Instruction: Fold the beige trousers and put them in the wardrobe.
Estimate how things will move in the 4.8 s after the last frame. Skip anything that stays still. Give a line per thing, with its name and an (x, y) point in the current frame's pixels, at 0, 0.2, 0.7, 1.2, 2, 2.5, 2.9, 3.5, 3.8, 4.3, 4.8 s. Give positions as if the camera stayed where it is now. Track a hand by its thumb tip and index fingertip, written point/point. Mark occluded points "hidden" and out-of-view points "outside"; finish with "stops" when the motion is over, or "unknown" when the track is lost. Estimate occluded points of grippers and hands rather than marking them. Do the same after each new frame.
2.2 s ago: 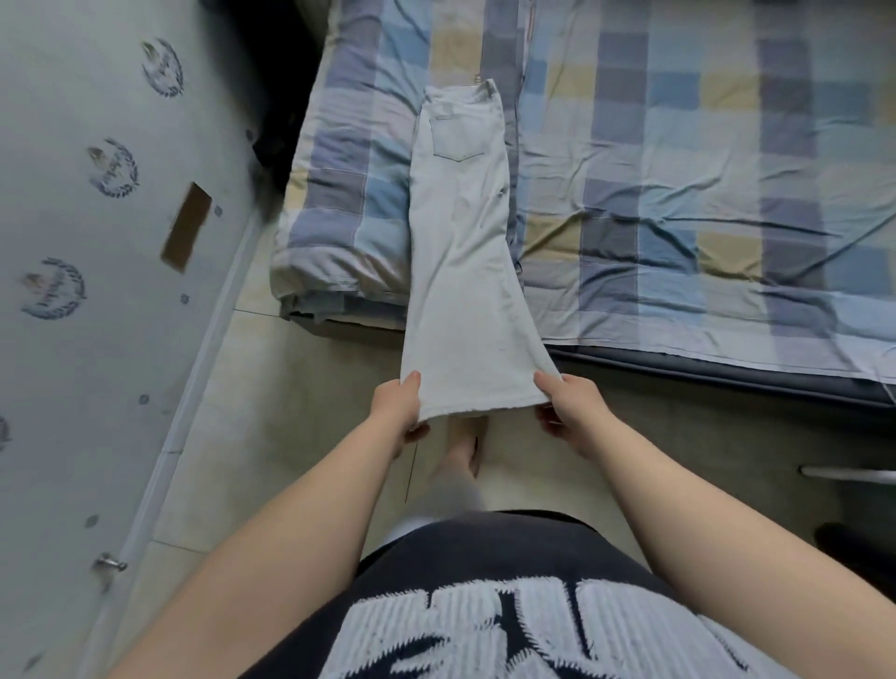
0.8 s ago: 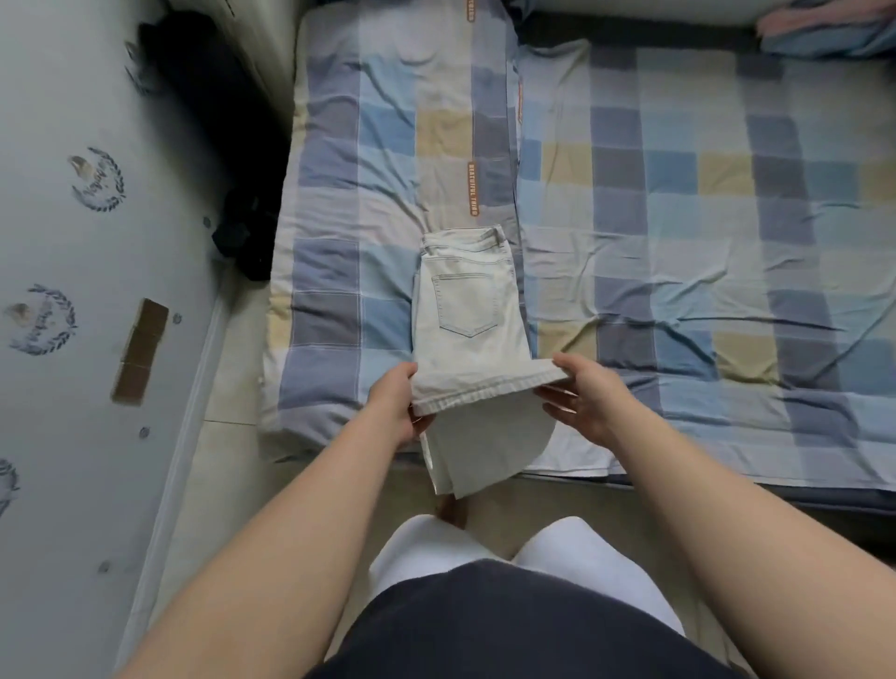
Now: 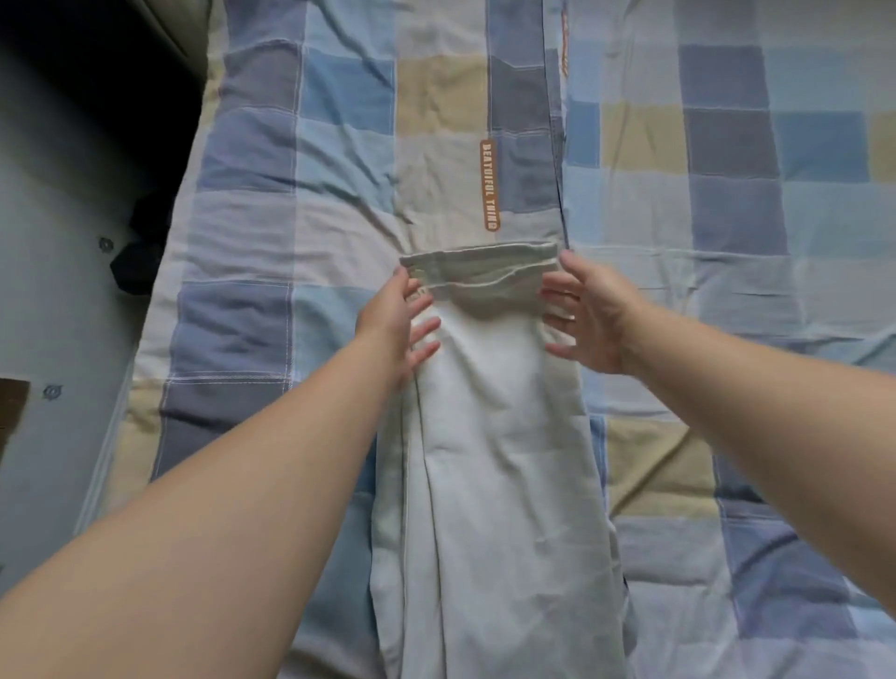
beige trousers: (497, 469) (504, 475) (504, 475) (511, 496) outside (506, 602) (485, 479) (476, 476) (497, 514) outside hidden
left hand: (406, 269)/(428, 282) (449, 317)/(463, 326) (467, 634)/(421, 579) (457, 639)/(437, 642) outside (371, 524)/(376, 522) (455, 436)/(414, 393) (431, 483)/(395, 478) (451, 509)/(433, 521) outside outside
right hand: (552, 254)/(526, 281) (560, 301)/(529, 323) (574, 609)/(591, 574) (581, 641)/(594, 633) outside (591, 496)/(596, 510) (503, 416)/(510, 395) (528, 478)/(543, 446) (560, 507)/(566, 503) outside unknown

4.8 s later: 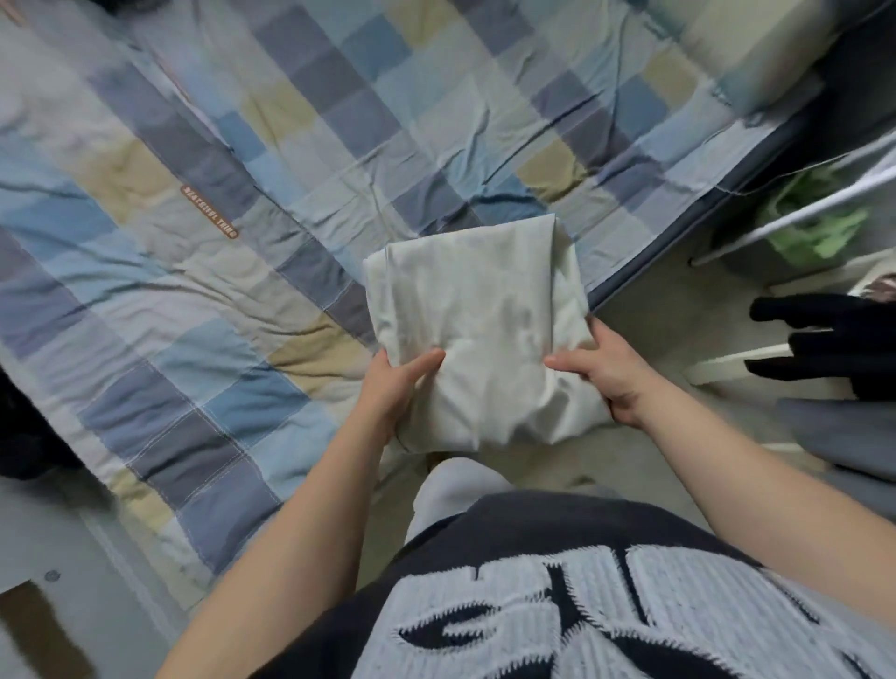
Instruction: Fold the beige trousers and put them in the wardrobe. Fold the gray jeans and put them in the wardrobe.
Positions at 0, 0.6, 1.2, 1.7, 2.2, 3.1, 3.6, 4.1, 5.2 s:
beige trousers: (483, 333) outside outside outside outside outside outside outside outside
left hand: (443, 350)/(417, 338) outside outside outside outside outside outside outside outside
right hand: (545, 366)/(549, 321) outside outside outside outside outside outside outside outside

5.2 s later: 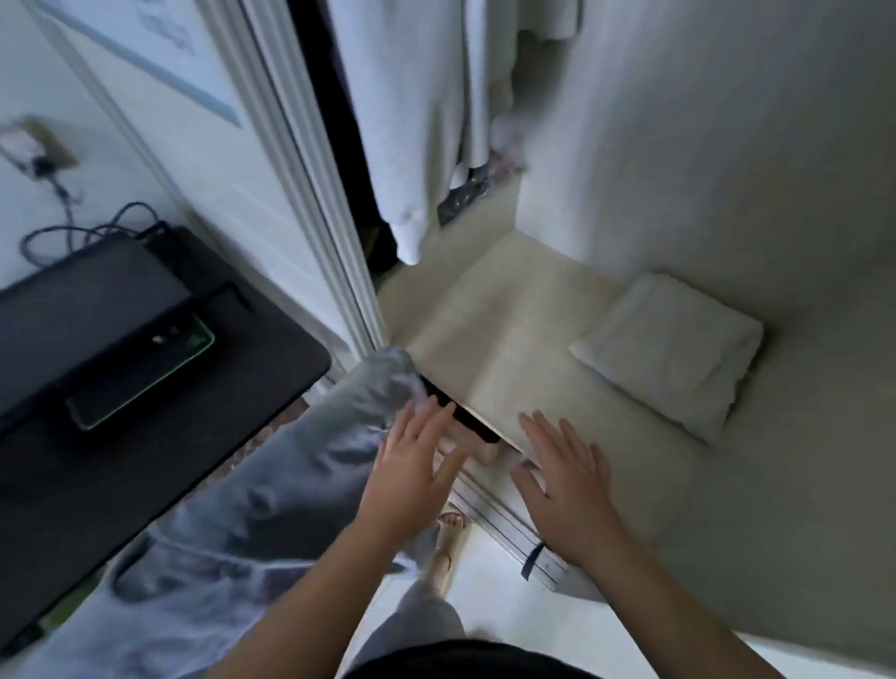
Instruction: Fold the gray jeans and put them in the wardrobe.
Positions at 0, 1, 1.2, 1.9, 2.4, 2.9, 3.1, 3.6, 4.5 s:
gray jeans: (259, 525) (229, 579) (213, 610) outside hidden hidden hidden hidden hidden
left hand: (465, 444)/(451, 401) outside outside unknown
right hand: (513, 456)/(519, 410) (266, 595)/(297, 556) (285, 558)/(302, 575) outside unknown

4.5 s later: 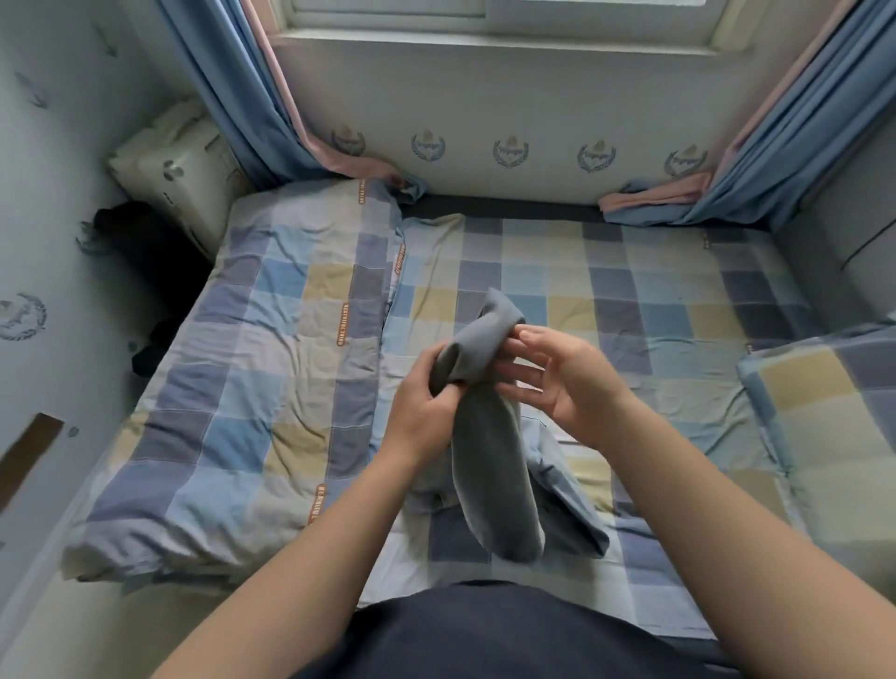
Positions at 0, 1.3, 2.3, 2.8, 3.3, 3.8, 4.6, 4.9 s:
gray jeans: (504, 448) (430, 437) (430, 452) (466, 417) (441, 459) (422, 494) (444, 461) (470, 466)
left hand: (462, 382)/(467, 349) (437, 417)/(418, 411) (397, 342)/(405, 341) (422, 433)/(419, 430) (413, 403)/(418, 389) (399, 443)/(436, 454) (372, 402)/(383, 378) (364, 409)/(383, 386)
right hand: (517, 342)/(502, 334) (416, 264)/(413, 281) (454, 405)/(455, 411) (504, 312)/(487, 312) (511, 379)/(530, 359) (453, 394)/(431, 328) (527, 364)/(523, 358) (594, 408)/(602, 411)

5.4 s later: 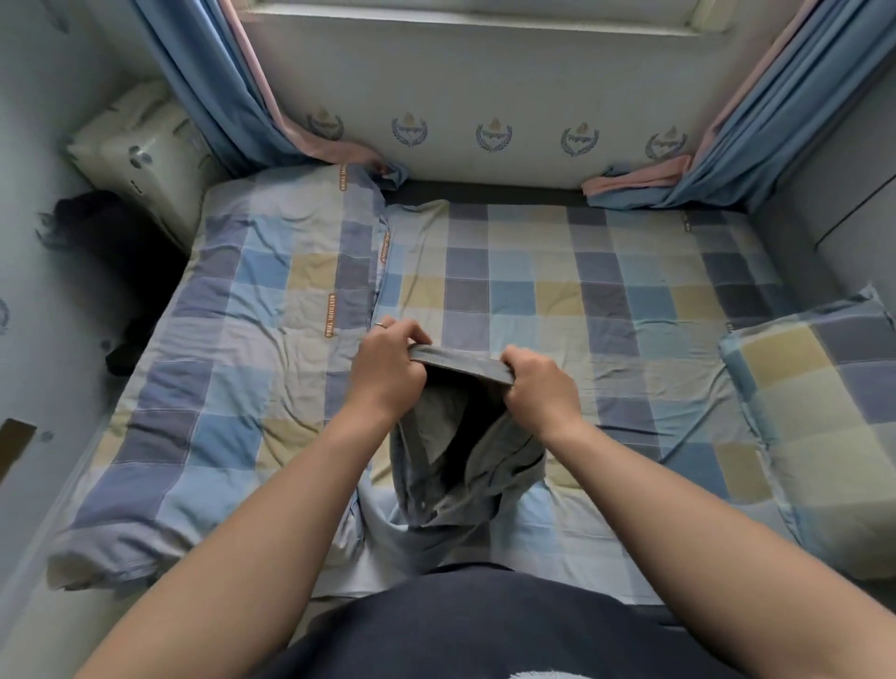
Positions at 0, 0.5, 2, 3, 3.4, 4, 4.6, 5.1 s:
gray jeans: (462, 455) (443, 461) (434, 444) outside outside outside outside outside
left hand: (399, 363)/(424, 344) (293, 394)/(300, 379) (299, 339)/(296, 343) outside unknown
right hand: (520, 382)/(507, 374) (602, 389)/(587, 387) (598, 328)/(602, 332) unknown

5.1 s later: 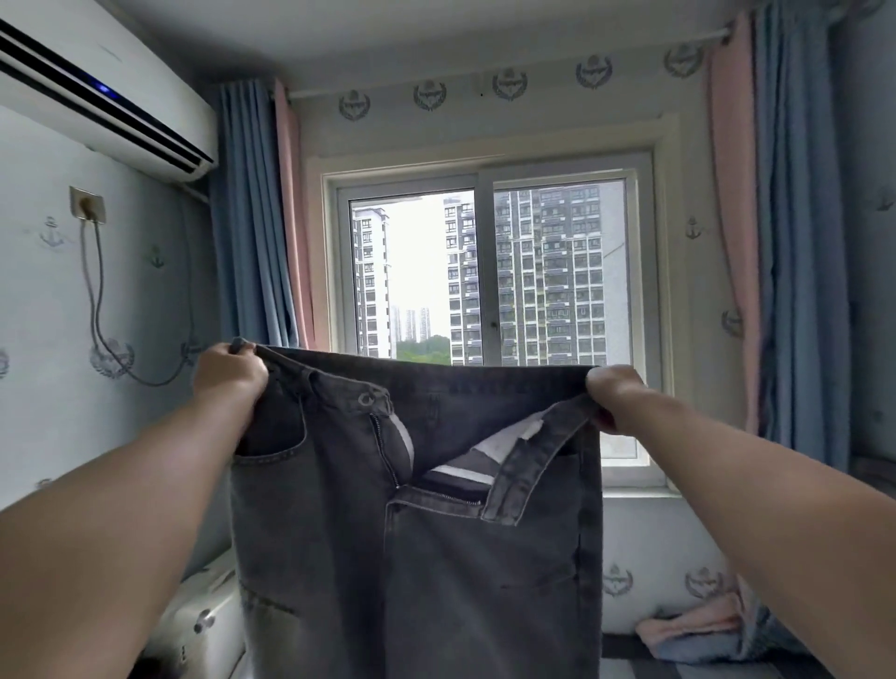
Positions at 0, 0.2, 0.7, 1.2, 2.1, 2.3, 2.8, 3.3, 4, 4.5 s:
gray jeans: (413, 532) (424, 538) (417, 533) (437, 546) (452, 502) (422, 490) (336, 509) outside outside outside
left hand: (246, 345)/(241, 354) (245, 364)/(242, 374) (228, 372)/(223, 384) (344, 372)/(358, 368) (402, 359)/(401, 331) (378, 356)/(380, 329) (225, 237)/(219, 228) outside outside outside
right hand: (594, 389)/(587, 390) (599, 379)/(589, 376) (554, 367)/(555, 366) (472, 366)/(490, 376) (508, 361)/(538, 355) (474, 400)/(467, 406) (424, 237)/(430, 253) (271, 2)/(314, 150) (124, 567)/(70, 626) outside

